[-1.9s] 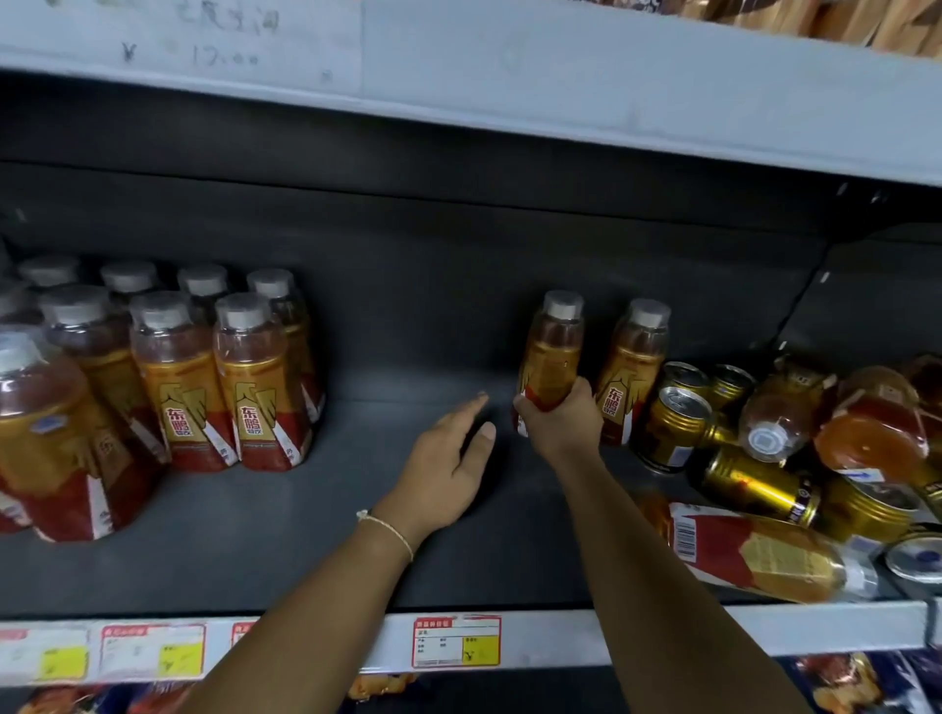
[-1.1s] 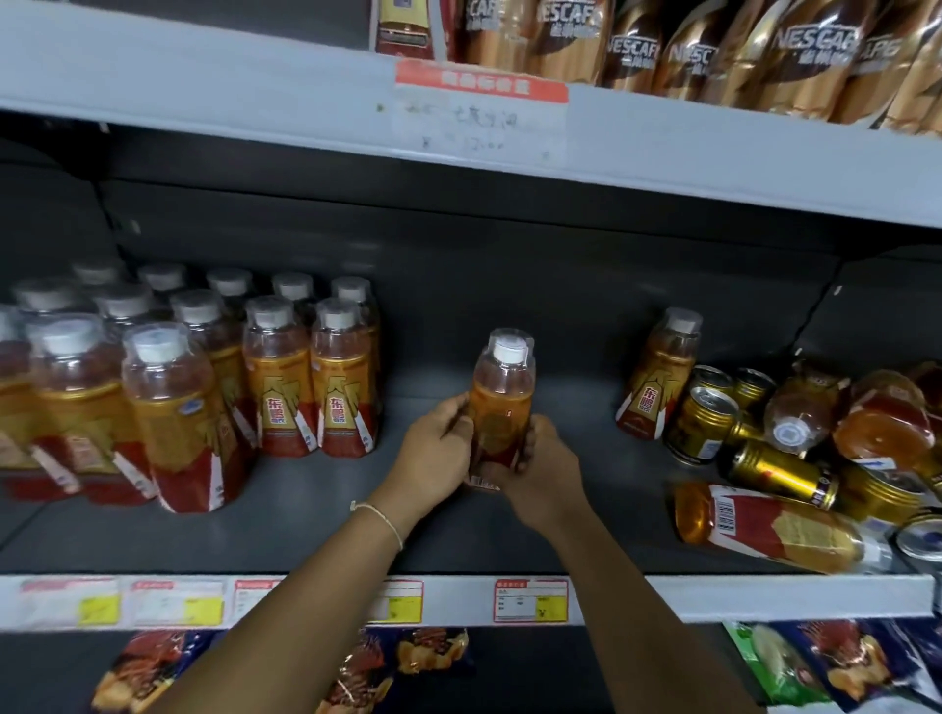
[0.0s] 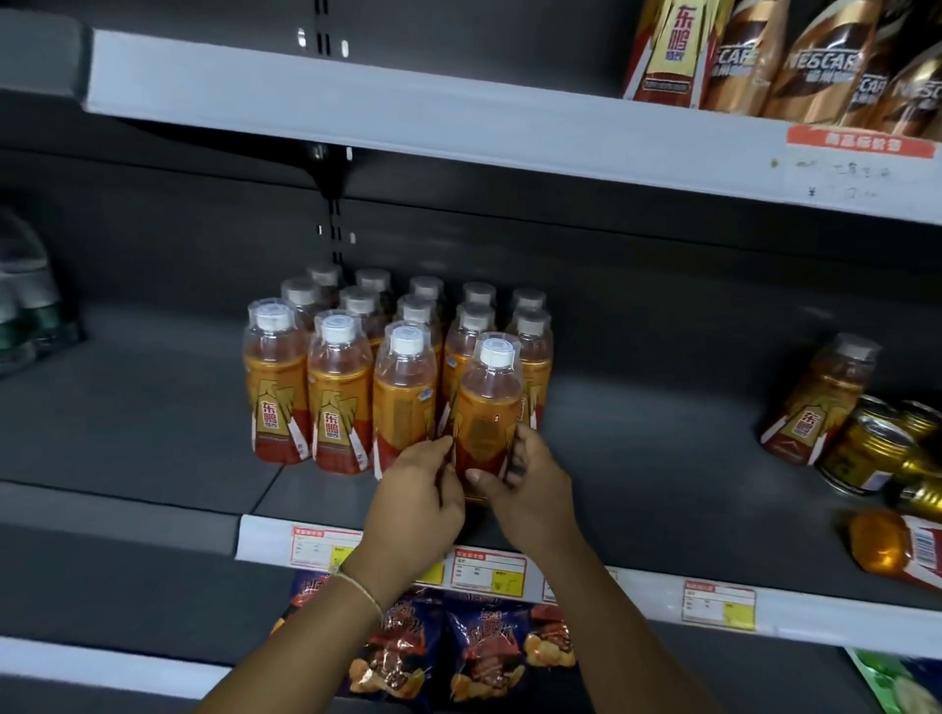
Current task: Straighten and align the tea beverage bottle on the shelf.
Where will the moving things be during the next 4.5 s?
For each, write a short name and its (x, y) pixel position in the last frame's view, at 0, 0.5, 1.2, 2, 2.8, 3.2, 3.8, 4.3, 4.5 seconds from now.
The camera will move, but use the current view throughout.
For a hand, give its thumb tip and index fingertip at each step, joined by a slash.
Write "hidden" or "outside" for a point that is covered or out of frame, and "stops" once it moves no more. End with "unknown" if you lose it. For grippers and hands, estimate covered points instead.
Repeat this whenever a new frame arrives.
amber tea bottle with gold and red label: (487, 414) (475, 411) stops
amber tea bottle with gold and red label: (905, 549) (905, 549) (905, 549) (905, 549) (900, 557) (889, 548) (791, 462) (663, 453) (625, 449)
left hand: (444, 471)/(452, 437) (432, 504)/(447, 442) (439, 506)/(452, 452) (695, 457)/(703, 416) outside outside (856, 512)/(829, 463) (691, 507)/(684, 461) (640, 502)/(627, 455)
right hand: (469, 475)/(490, 426) (457, 474)/(480, 426) (461, 478)/(480, 424) (751, 437)/(750, 425) outside outside (917, 477)/(896, 453) (709, 465)/(718, 426) (650, 460)/(664, 417)

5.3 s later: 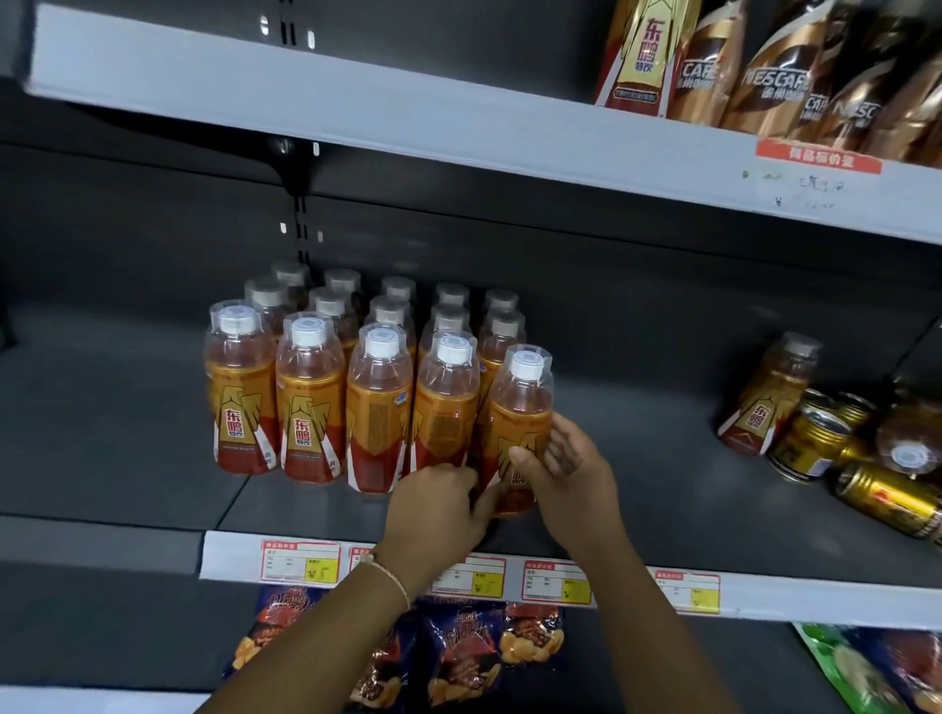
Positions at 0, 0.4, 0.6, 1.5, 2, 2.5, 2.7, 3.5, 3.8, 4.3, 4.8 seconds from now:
amber tea bottle with gold and red label: (515, 430) (508, 425) (509, 423) (507, 416) (492, 417) stops
amber tea bottle with gold and red label: outside outside outside outside outside outside outside outside outside (884, 398) (691, 404)
left hand: (505, 482)/(469, 503) (477, 484)/(467, 485) (470, 491)/(466, 489) (478, 496)/(479, 466) (599, 474)/(604, 449) (825, 448)/(835, 414) (913, 451)/(923, 427) outside outside (870, 384)/(856, 402) (679, 432)/(662, 399)
right hand: (513, 456)/(532, 412) (495, 475)/(510, 430) (494, 472)/(513, 428) (488, 462)/(512, 421) (630, 456)/(638, 431) (923, 466)/(932, 446) outside outside outside (886, 447)/(888, 401) (647, 481)/(665, 419)

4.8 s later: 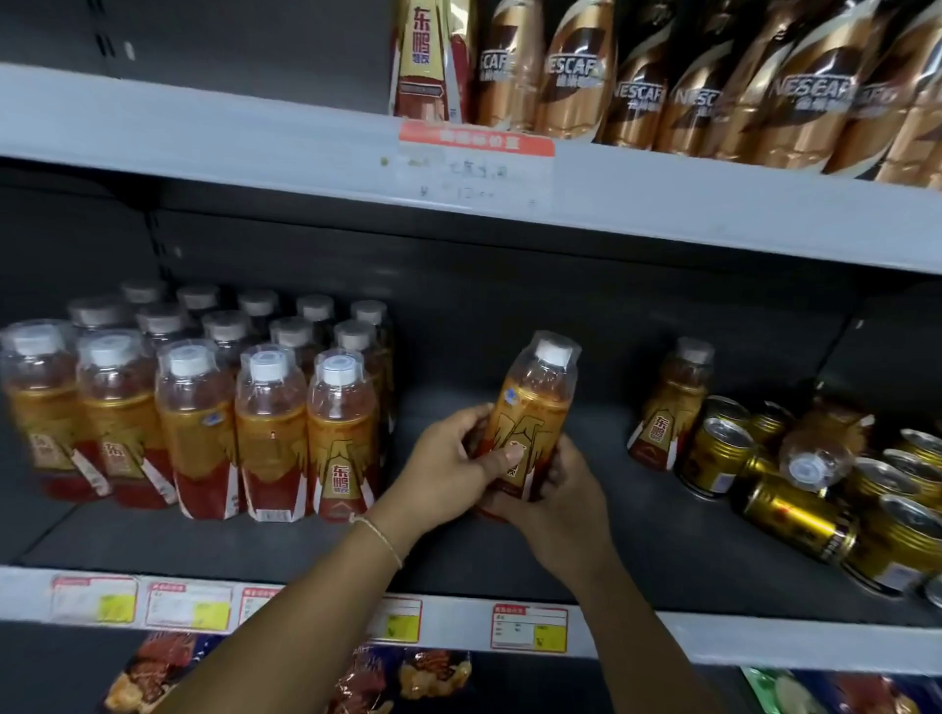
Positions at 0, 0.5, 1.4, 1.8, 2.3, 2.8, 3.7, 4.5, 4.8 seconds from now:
amber tea bottle with gold and red label: (528, 420) (458, 433) (426, 387) (426, 375) stops
amber tea bottle with gold and red label: (670, 405) (670, 405) (670, 405) (670, 405) (670, 405) (670, 405) (671, 404) (601, 438) (542, 421)
left hand: (518, 450)/(511, 414) (448, 456)/(449, 424) (407, 535)/(427, 502) (410, 541)/(428, 510) (411, 547)/(427, 517) (461, 494)/(476, 467) (646, 429)/(642, 391) (624, 489)/(595, 430) (559, 467)/(538, 421)
right hand: (478, 505)/(513, 436) (444, 501)/(452, 454) (409, 445)/(427, 413) (409, 431)/(427, 410) (410, 425)/(428, 408) (531, 404)/(553, 387) (670, 374)/(685, 367) (606, 396)/(608, 366) (564, 417)/(558, 389)

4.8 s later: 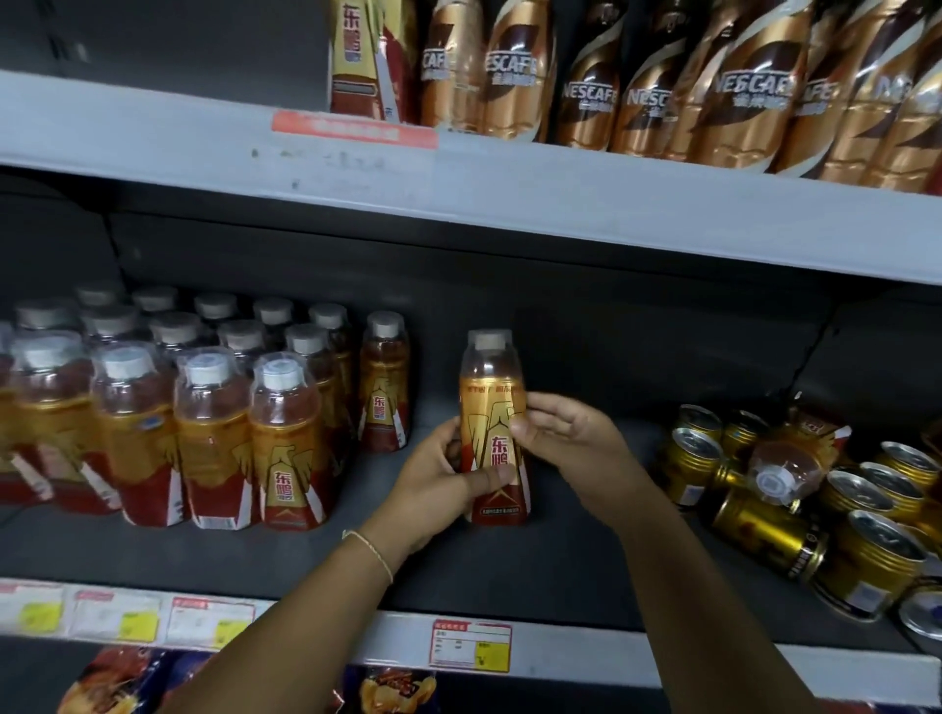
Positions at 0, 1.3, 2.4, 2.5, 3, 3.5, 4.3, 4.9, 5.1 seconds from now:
amber tea bottle with gold and red label: (495, 428) (399, 435) (382, 410) (382, 410) (383, 407) (380, 386) stops
amber tea bottle with gold and red label: (796, 453) (796, 453) (796, 453) (796, 453) (796, 453) (796, 453) (768, 455) (773, 442) (769, 443)
left hand: (509, 477)/(493, 429) (359, 530)/(362, 461) (354, 537)/(342, 445) (354, 537)/(342, 446) (352, 536)/(347, 448) (446, 495)/(450, 444) (770, 487)/(780, 449) (830, 483)/(770, 447) (823, 469)/(772, 443)
right hand: (513, 425)/(512, 396) (380, 494)/(391, 450) (371, 461)/(377, 434) (372, 463)/(380, 435) (370, 463)/(381, 434) (505, 431)/(530, 414) (845, 453)/(842, 431) (877, 481)/(860, 447) (871, 481)/(862, 444)

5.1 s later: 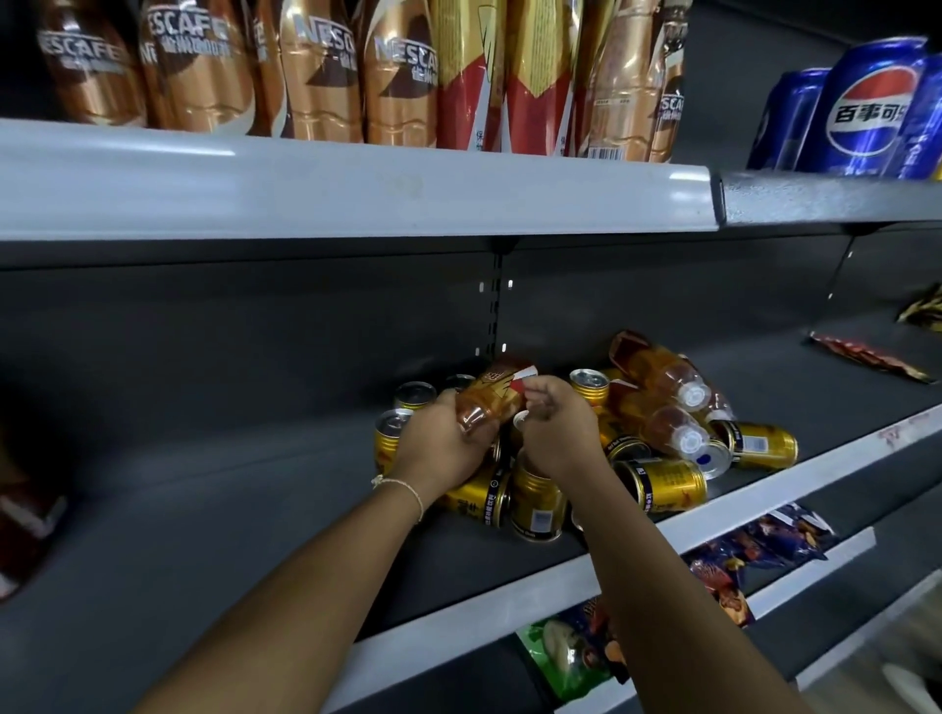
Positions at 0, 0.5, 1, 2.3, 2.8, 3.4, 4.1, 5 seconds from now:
amber tea bottle with gold and red label: (493, 397) (430, 373) (259, 424) outside outside outside outside outside
left hand: (497, 416)/(464, 403) (413, 392)/(386, 354) (180, 382)/(164, 343) outside outside outside outside outside
right hand: (532, 416)/(519, 385) (492, 338)/(494, 344) (291, 427)/(290, 439) outside outside outside outside outside/(17, 553)

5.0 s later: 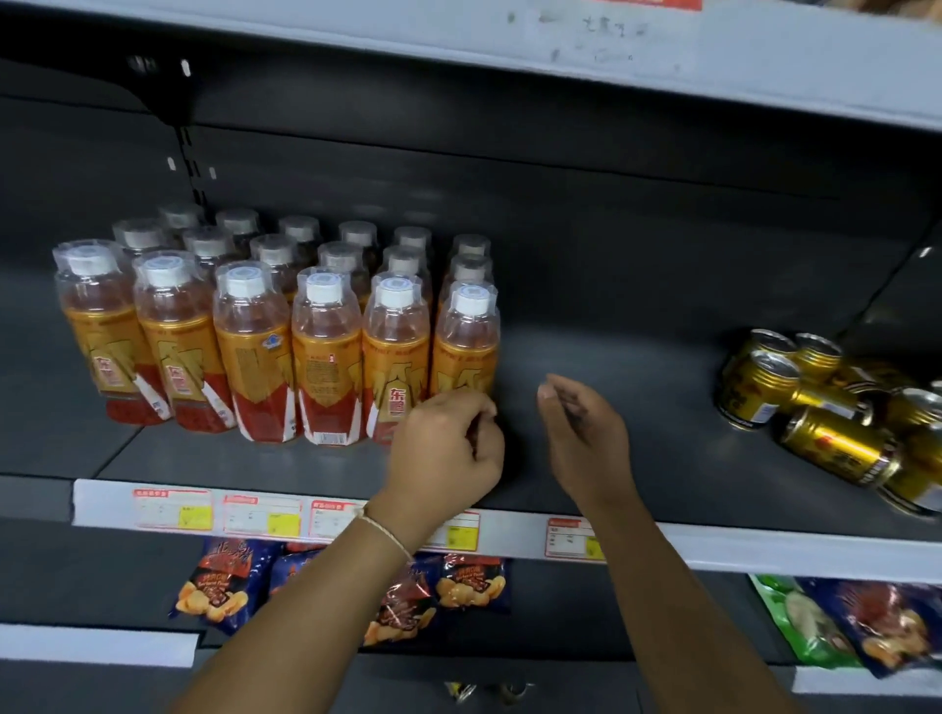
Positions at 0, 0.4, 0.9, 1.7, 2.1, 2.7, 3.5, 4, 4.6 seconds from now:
amber tea bottle with gold and red label: outside outside outside outside outside outside (708, 353) (605, 358) (564, 346)
left hand: (483, 421)/(493, 419) (774, 428)/(780, 403) outside outside outside outside (716, 415)/(694, 353) (616, 415)/(592, 358) (563, 415)/(533, 353)
right hand: (543, 392)/(541, 377) (837, 400)/(823, 394) outside outside outside outside (749, 309)/(765, 273) (587, 376)/(610, 337) (573, 365)/(572, 328)

